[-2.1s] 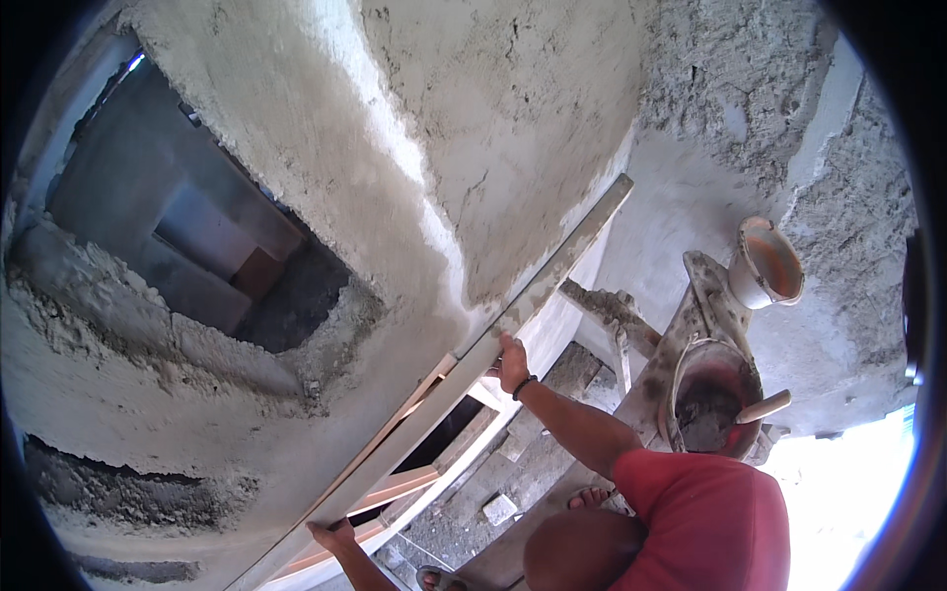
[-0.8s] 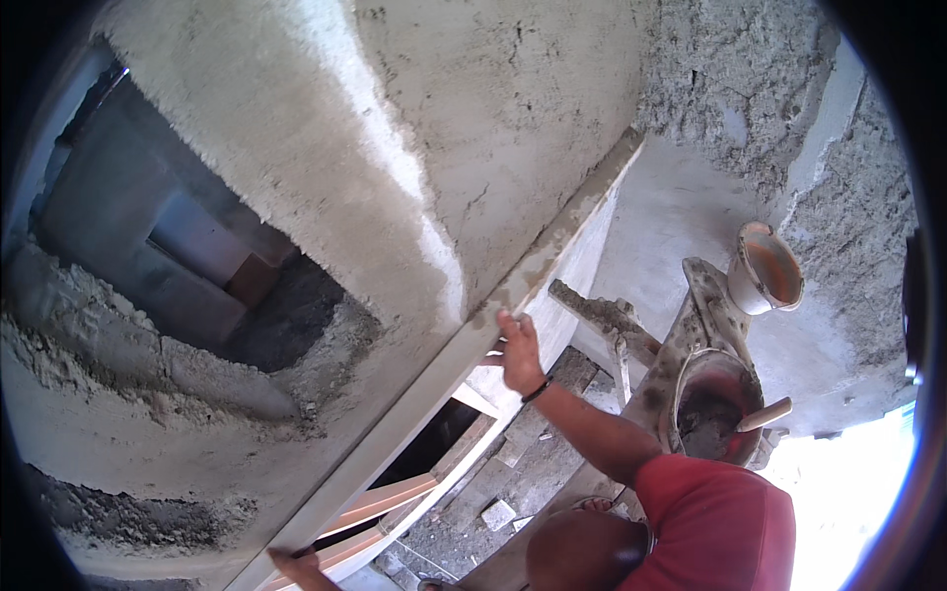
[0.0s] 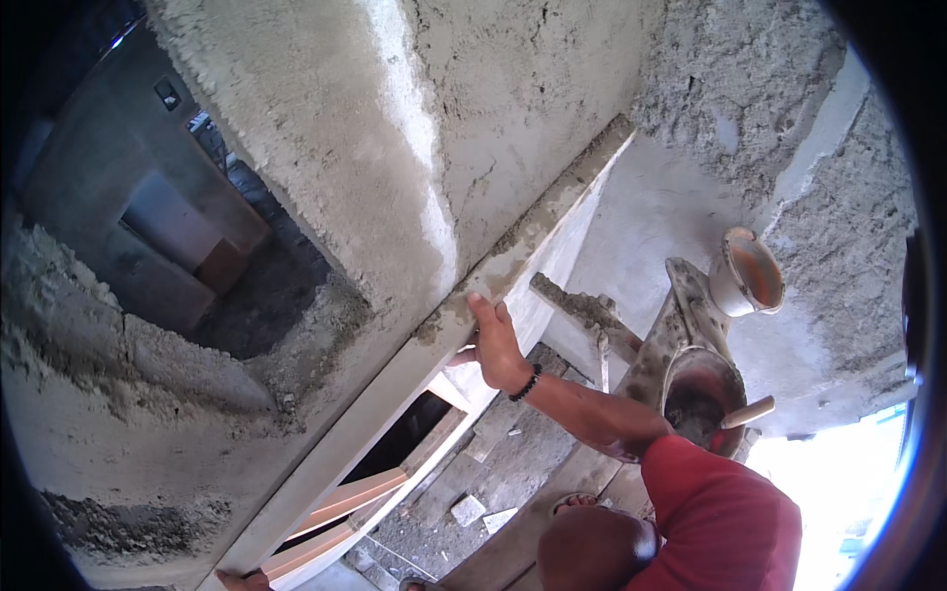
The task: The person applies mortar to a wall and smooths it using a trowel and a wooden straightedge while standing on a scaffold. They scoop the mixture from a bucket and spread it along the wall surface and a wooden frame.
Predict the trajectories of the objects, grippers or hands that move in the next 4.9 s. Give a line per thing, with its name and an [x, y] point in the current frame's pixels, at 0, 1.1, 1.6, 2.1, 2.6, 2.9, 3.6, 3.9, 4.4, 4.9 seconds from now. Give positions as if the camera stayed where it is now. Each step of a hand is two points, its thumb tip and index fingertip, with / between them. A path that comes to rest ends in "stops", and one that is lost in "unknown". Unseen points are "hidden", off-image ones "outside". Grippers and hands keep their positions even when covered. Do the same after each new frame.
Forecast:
long straightedge: [429, 352] [409, 377] [448, 373] [401, 385] [395, 400] [420, 380] [386, 388] [394, 391] [405, 377] [387, 380]
left hand: [214, 568]/[219, 554] [216, 567]/[221, 549] [234, 557]/[243, 545] [205, 574]/[214, 556] [202, 573]/[212, 560] [233, 547]/[244, 534] [187, 581]/[197, 566] [183, 585]/[194, 573] [222, 543]/[236, 530] [183, 580]/[192, 567]
right hand: [474, 295]/[466, 300] [488, 278]/[470, 291] [520, 280]/[503, 287] [503, 262]/[479, 277] [484, 280]/[479, 303] [523, 259]/[514, 280] [477, 282]/[471, 293] [460, 292]/[466, 309] [524, 234]/[522, 260] [463, 262]/[467, 300]

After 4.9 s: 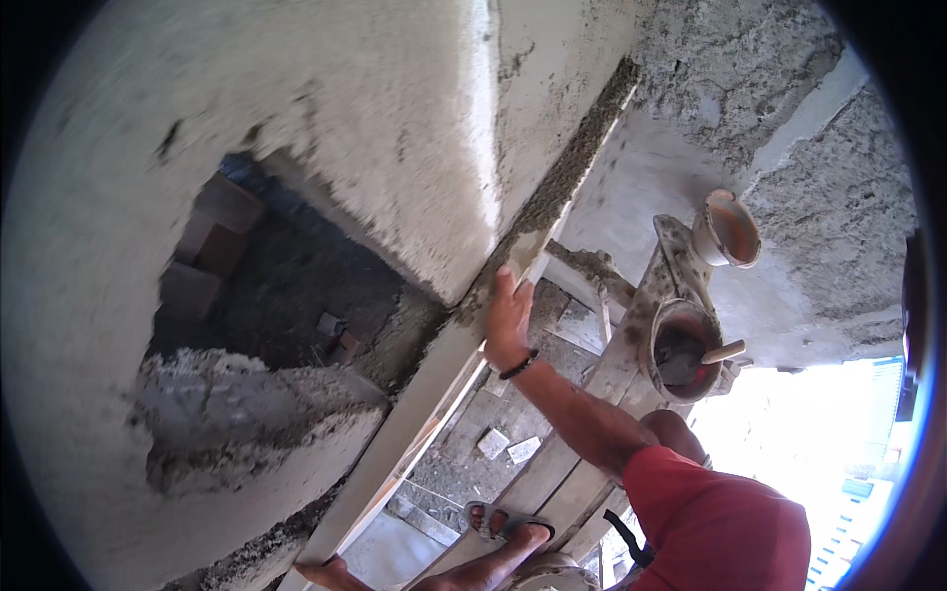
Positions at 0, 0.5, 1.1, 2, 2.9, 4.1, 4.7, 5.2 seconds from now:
long straightedge: [447, 352] [461, 343] [440, 353] [471, 395] [489, 398] [495, 379] [491, 380] [501, 379]
left hand: [290, 562]/[293, 548] [300, 555]/[307, 540] [275, 582]/[280, 567] outside/[314, 579] [367, 540]/[371, 525] [422, 469]/[419, 467] [436, 483]/[421, 466] [492, 406]/[478, 383]
right hand: [504, 269]/[505, 289] [512, 257]/[514, 271] [459, 315]/[480, 318] [505, 357]/[495, 350] [523, 349]/[517, 350] [561, 278]/[563, 270] [715, 313]/[720, 302] [719, 301]/[724, 298]

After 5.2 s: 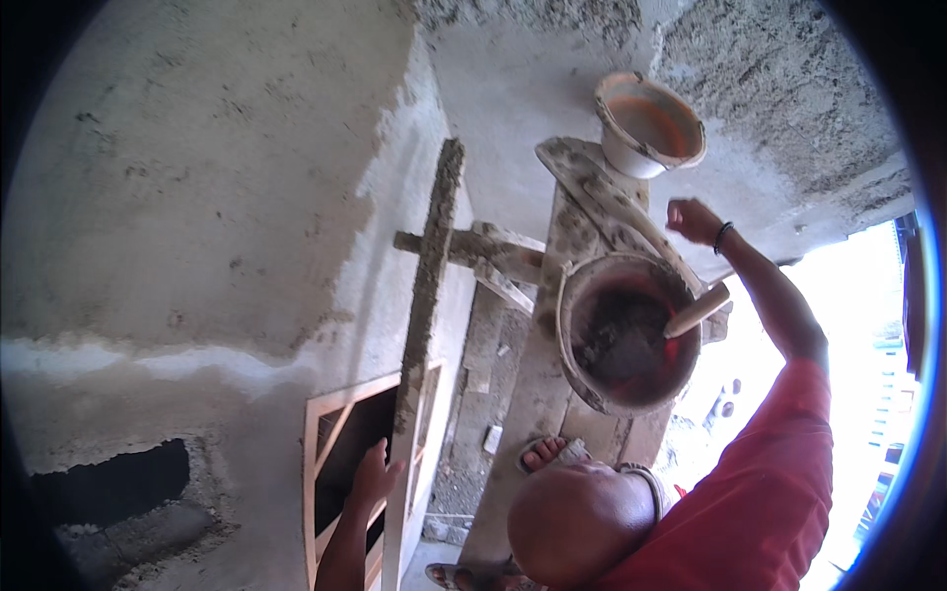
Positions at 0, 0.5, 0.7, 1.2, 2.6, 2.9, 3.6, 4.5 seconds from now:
wooden-handled trowel: [667, 331] [655, 335] [681, 316] [430, 431] [426, 301] [425, 309] [474, 373] [428, 259]
left hand: [402, 465]/[381, 441] [422, 447]/[382, 428] [421, 446]/[387, 429] [420, 440]/[393, 429] stops
right hand: [667, 227]/[673, 219] [669, 338]/[683, 315] [731, 316]/[723, 302] [474, 449]/[469, 430] [453, 330]/[457, 312] [472, 348]/[474, 320] [536, 420]/[534, 389] [452, 296]/[454, 269]

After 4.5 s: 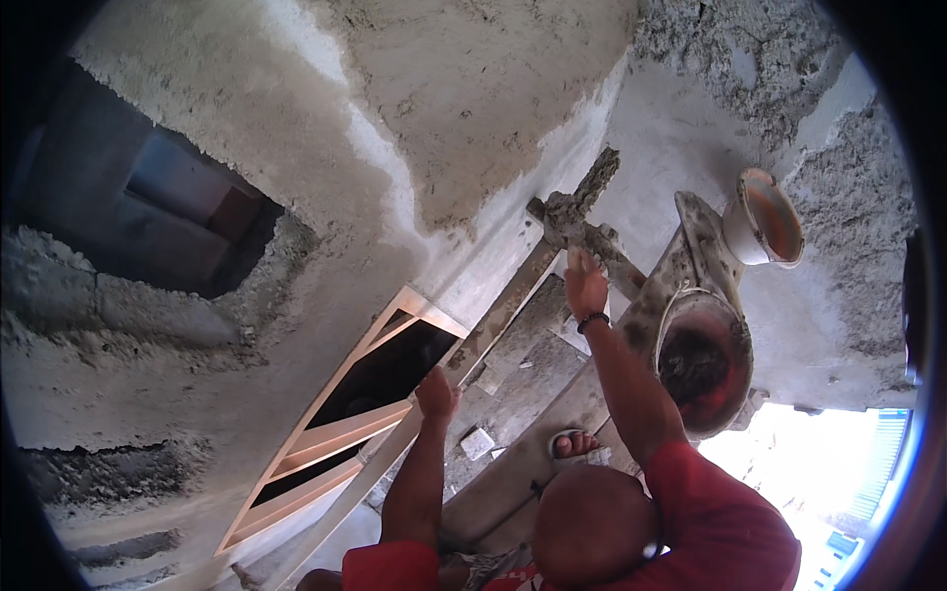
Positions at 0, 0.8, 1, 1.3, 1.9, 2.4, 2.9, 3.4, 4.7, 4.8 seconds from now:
wooden-handled trowel: [565, 230] [738, 310] [637, 238] [575, 252] [589, 205] [638, 220] [755, 287] [591, 227] [738, 329] [732, 340]
right hand: [571, 270]/[582, 249] [763, 381]/[745, 373] [683, 265]/[678, 260] [611, 264]/[612, 252] [617, 227]/[621, 217] [689, 255]/[688, 240] [776, 340]/[765, 338] [622, 237]/[623, 227] [782, 363]/[781, 352] [785, 365]/[783, 355]

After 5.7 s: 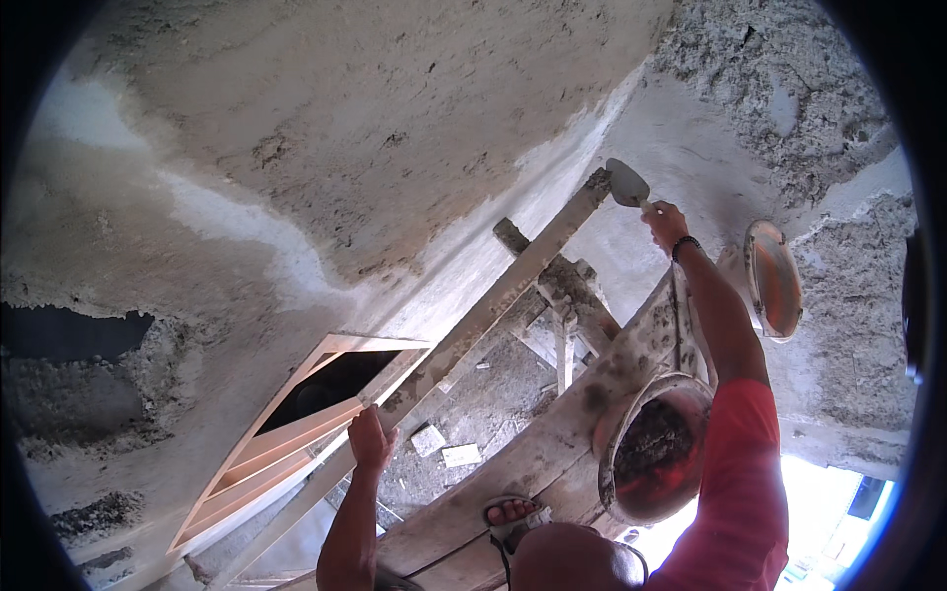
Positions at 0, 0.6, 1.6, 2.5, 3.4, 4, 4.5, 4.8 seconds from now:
wooden-handled trowel: [632, 189] [628, 202] [692, 311] [574, 247] [583, 220] [572, 214] [637, 178] [613, 205]
right hand: [645, 214]/[648, 214] [653, 236]/[653, 222] [722, 374]/[718, 347] [621, 263]/[620, 255] [634, 221]/[640, 210] [625, 218]/[628, 200] [659, 203]/[666, 194] [645, 222]/[652, 209]

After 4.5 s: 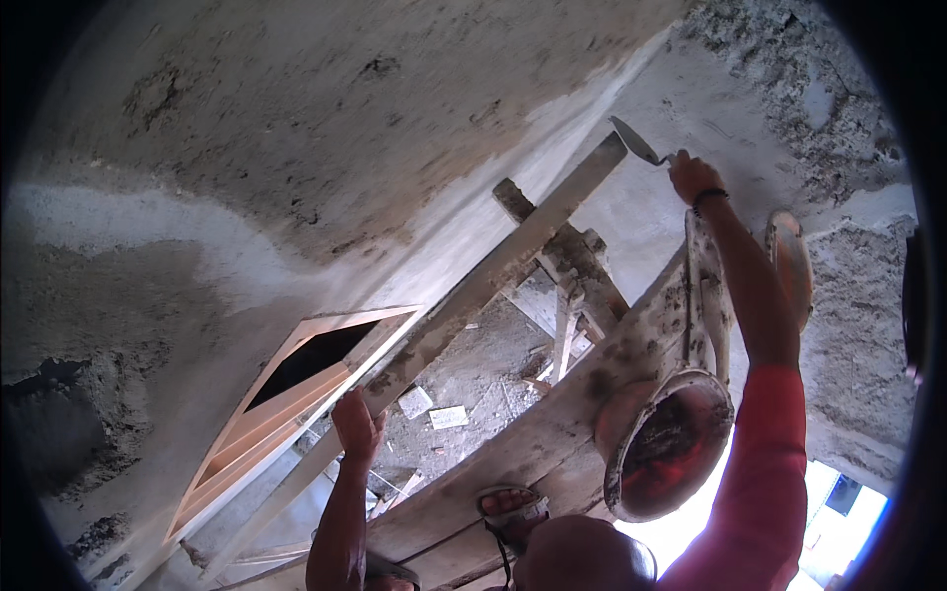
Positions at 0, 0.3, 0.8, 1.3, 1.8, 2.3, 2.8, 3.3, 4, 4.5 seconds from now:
long straightedge: [382, 390] [379, 393] [373, 398] [382, 389] [376, 399] [385, 391] [375, 400] [377, 386] [376, 379] [330, 442]
wooden-handled trowel: [642, 148] [617, 174] [580, 191] [631, 173] [602, 171] [659, 170] [622, 149] [659, 227] [704, 457] [661, 492]
left hand: [382, 416]/[361, 388] [378, 418]/[356, 391] [375, 422]/[354, 397] [381, 417]/[359, 390] [374, 422]/[353, 399] [378, 418]/[359, 391] [374, 423]/[354, 398] [372, 417]/[352, 394] [375, 405]/[350, 383] [311, 448]/[286, 421]
right hand: [665, 176]/[673, 167] [653, 196]/[660, 182] [641, 200]/[644, 176] [667, 201]/[675, 189] [644, 197]/[650, 183] [667, 192]/[674, 181] [663, 183]/[668, 175] [707, 273]/[712, 249] [754, 498]/[749, 485] [496, 422]/[475, 408]

